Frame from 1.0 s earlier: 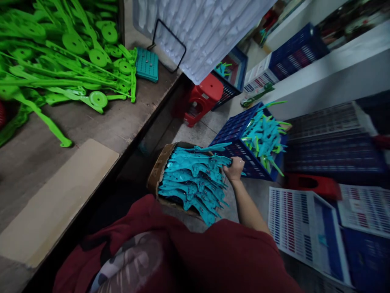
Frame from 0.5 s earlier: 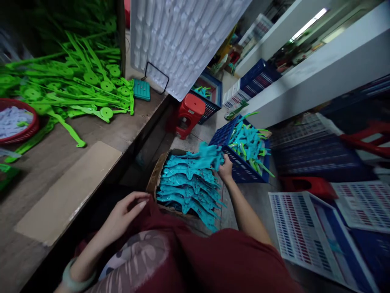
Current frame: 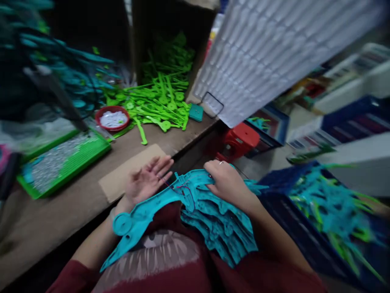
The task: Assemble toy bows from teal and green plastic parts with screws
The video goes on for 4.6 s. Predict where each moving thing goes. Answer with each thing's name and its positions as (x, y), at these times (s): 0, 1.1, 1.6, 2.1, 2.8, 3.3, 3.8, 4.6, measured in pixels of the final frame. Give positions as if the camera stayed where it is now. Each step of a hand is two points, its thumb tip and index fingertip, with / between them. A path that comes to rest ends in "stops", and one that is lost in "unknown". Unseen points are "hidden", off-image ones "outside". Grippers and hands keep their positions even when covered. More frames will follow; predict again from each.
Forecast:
teal bow body with wires: (188, 187) hidden (123, 171) stops
green bow limb with round end: hidden hidden hidden hidden (47, 187) (44, 183) (66, 183) (70, 181)
left hand: (147, 165)/(164, 163) (50, 199)/(59, 203) unknown

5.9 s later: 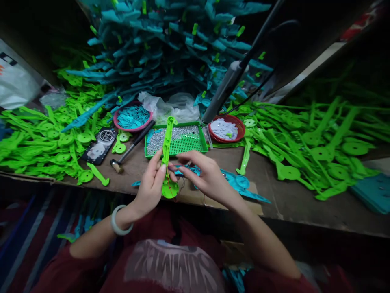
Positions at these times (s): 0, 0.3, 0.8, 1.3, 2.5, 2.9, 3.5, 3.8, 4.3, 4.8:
green bow limb with round end: (167, 156) (173, 163) (178, 176) (185, 179) (190, 180) (192, 177) (193, 173) (189, 171) (186, 172) (184, 173)
left hand: (165, 166)/(164, 149) (171, 175)/(171, 154) (180, 179)/(188, 168) (185, 185)/(190, 186) (186, 187)/(195, 171) (196, 182)/(201, 176) (193, 175)/(192, 188) (189, 175)/(190, 185) (187, 178)/(192, 187) (183, 177)/(186, 191)
right hand: (181, 169)/(177, 162) (178, 171)/(176, 173) (181, 167)/(184, 171) (186, 170)/(188, 176) (201, 171)/(200, 175) (200, 174)/(198, 179) (197, 172)/(198, 177) (196, 173)/(194, 173) (193, 174)/(189, 173) (190, 174)/(187, 175)

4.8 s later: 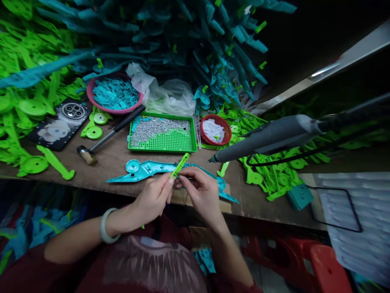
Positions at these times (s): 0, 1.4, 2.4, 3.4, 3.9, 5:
green bow limb with round end: (174, 174) (167, 178) (165, 180) (164, 183) (165, 185) (157, 196)
left hand: (173, 179)/(173, 194) (167, 184)/(166, 198) (161, 188)/(169, 180) (162, 188)/(164, 201) (162, 191)/(169, 196) (161, 185)/(163, 203)
right hand: (181, 177)/(178, 177) (175, 180)/(171, 180) (169, 179)/(168, 183) (170, 184)/(167, 185) (171, 188)/(166, 186) (163, 180)/(159, 182)

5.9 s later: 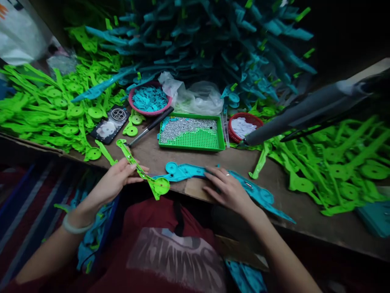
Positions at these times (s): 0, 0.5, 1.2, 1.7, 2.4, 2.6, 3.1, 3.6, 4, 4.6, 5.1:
teal bow body with wires: (210, 174) (218, 172) (226, 182) (226, 182) (226, 182) (226, 182) (226, 182) (226, 182) (226, 182) (215, 179) (217, 180)
green bow limb with round end: (140, 171) (159, 151) (169, 150) (165, 155) (167, 159) (161, 159) (162, 162) (161, 167) (159, 165) (155, 156) (156, 157)
left hand: (140, 164)/(139, 166) (161, 143)/(157, 148) (168, 143)/(169, 147) (165, 148)/(163, 152) (166, 152)/(164, 156) (162, 150)/(159, 155) (160, 173)/(167, 167) (159, 177)/(168, 179) (173, 183)/(170, 174) (166, 174)/(167, 166) (166, 175)/(167, 169)
right hand: (204, 186)/(200, 173) (193, 171)/(191, 158) (196, 185)/(198, 154) (191, 164)/(188, 167) (188, 170)/(183, 170) (185, 174)/(182, 171) (177, 181)/(171, 178) (180, 176)/(179, 178) (180, 182)/(182, 186) (170, 169)/(171, 172) (170, 168)/(170, 171)

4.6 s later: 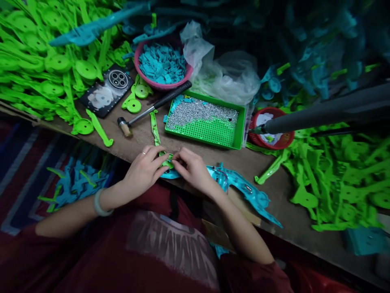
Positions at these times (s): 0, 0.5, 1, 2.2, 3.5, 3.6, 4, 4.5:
teal bow body with wires: (218, 177) (220, 178) (220, 185) (207, 174) stops
green bow limb with round end: (158, 142) (158, 143) (163, 142) (159, 139) (160, 137) (161, 135) stops
left hand: (168, 166)/(169, 156) (167, 167)/(169, 160) (163, 166)/(172, 162) (177, 171)/(179, 163) (177, 163)/(181, 159) (161, 148)/(165, 146) (157, 147)/(165, 148) (157, 145)/(159, 145)
right hand: (173, 160)/(174, 164) (173, 160)/(173, 163) (180, 166)/(173, 164) (197, 168)/(184, 160) (211, 174)/(200, 168) (211, 173)/(200, 167) (211, 173)/(201, 165) (213, 172)/(202, 164)

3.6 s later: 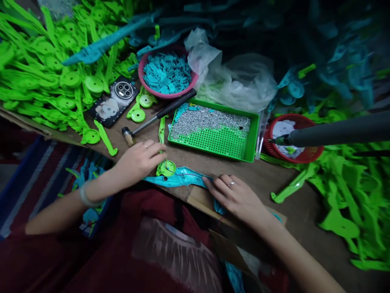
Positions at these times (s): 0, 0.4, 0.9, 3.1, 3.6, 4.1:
small hammer with black handle: (157, 116) (157, 116) (157, 116) (157, 122) (141, 91) (139, 73)
left hand: (162, 160)/(167, 158) (158, 159)/(166, 160) (159, 157)/(161, 156) (143, 144)/(146, 128) (119, 113)/(119, 108) (144, 108)/(141, 97)

